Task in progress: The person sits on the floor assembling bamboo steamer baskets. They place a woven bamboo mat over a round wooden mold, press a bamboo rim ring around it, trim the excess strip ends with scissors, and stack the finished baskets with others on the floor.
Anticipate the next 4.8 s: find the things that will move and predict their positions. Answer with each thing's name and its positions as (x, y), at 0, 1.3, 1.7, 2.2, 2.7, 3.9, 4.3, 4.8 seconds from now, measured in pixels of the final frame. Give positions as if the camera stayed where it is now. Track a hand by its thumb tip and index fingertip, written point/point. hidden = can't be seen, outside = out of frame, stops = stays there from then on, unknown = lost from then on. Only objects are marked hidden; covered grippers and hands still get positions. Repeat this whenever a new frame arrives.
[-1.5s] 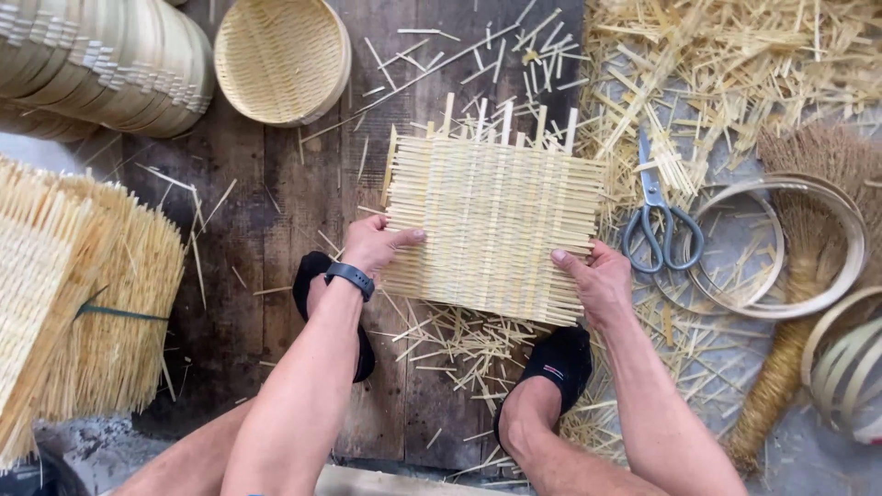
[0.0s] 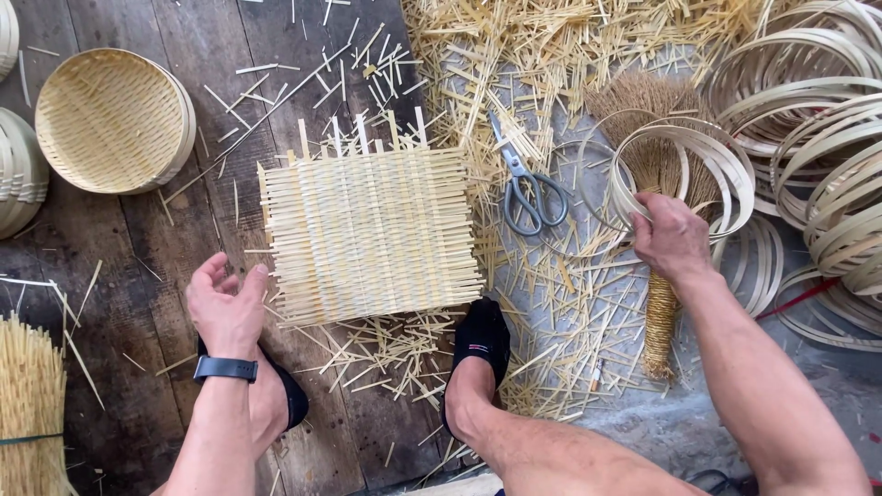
single bamboo rim ring: hidden (520, 213) (380, 234) (360, 231) (371, 238) (374, 238) (372, 239) (375, 247)
bunch of bamboo rim rings: (682, 179) (614, 109) stops
left hand: (262, 269)/(221, 257) (350, 211)/(385, 222) (266, 234)/(301, 232) (251, 213)/(269, 226) (300, 251)/(293, 237) (304, 240)/(298, 242) (333, 207)/(326, 192) (351, 185)/(355, 183)
right hand: (634, 216)/(637, 202) (554, 273)/(539, 261) (473, 164)/(460, 176) (427, 182)/(421, 193) (433, 219)/(438, 212) (438, 229)/(443, 224) (370, 287)/(368, 235) (353, 285)/(345, 245)

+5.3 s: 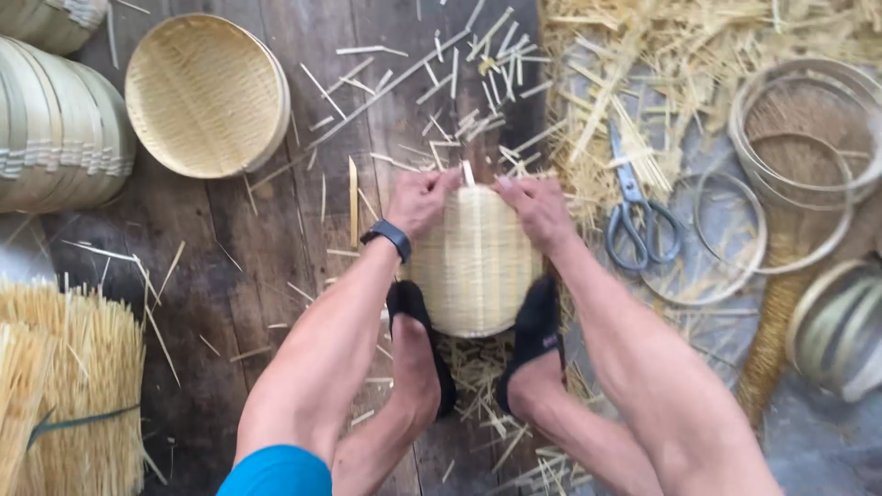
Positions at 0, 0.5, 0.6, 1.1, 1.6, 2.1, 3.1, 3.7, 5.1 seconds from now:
woven bamboo mat: (473, 255) (488, 231) (470, 255) (468, 248) (478, 251) (482, 254) (491, 276) (487, 265) (478, 251)
single bamboo rim ring: (473, 259) (464, 245) (461, 241) (453, 237) (461, 248) (473, 250) (483, 259) stops
large gray scissors: (634, 204) (634, 204) (634, 204) (621, 221) (614, 273) (561, 235) (581, 228) (574, 223) (572, 222)
round wooden mold: hidden hidden (461, 235) (455, 236) (464, 248) (474, 250) (488, 262) stops
left hand: (461, 168)/(455, 187) (482, 249)/(486, 235) (458, 296)/(468, 294) (492, 256)/(423, 199) (486, 289)/(479, 213) (495, 274)/(453, 214) (477, 290)/(505, 222) (514, 266)/(442, 167) (511, 274)/(439, 226)
right hand: (507, 180)/(505, 192) (710, 271)/(713, 276) (656, 281)/(660, 270) (617, 264)/(630, 248) (591, 289)/(615, 287) (563, 253)/(596, 240) (595, 236)/(618, 231) (576, 244)/(612, 224) (585, 237)/(604, 229)

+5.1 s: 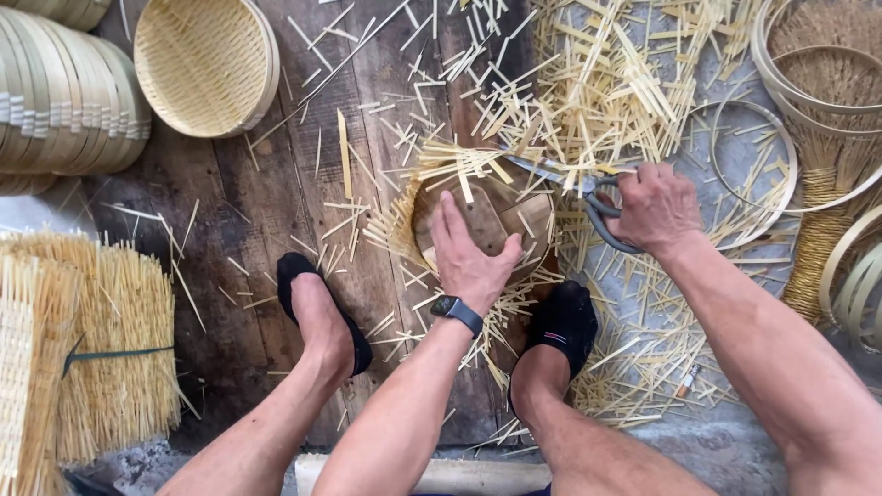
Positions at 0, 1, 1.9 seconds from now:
woven bamboo mat: (469, 214) (479, 220) (482, 233)
left hand: (515, 240)/(438, 192) (486, 268)/(482, 184) (514, 273)/(515, 227)

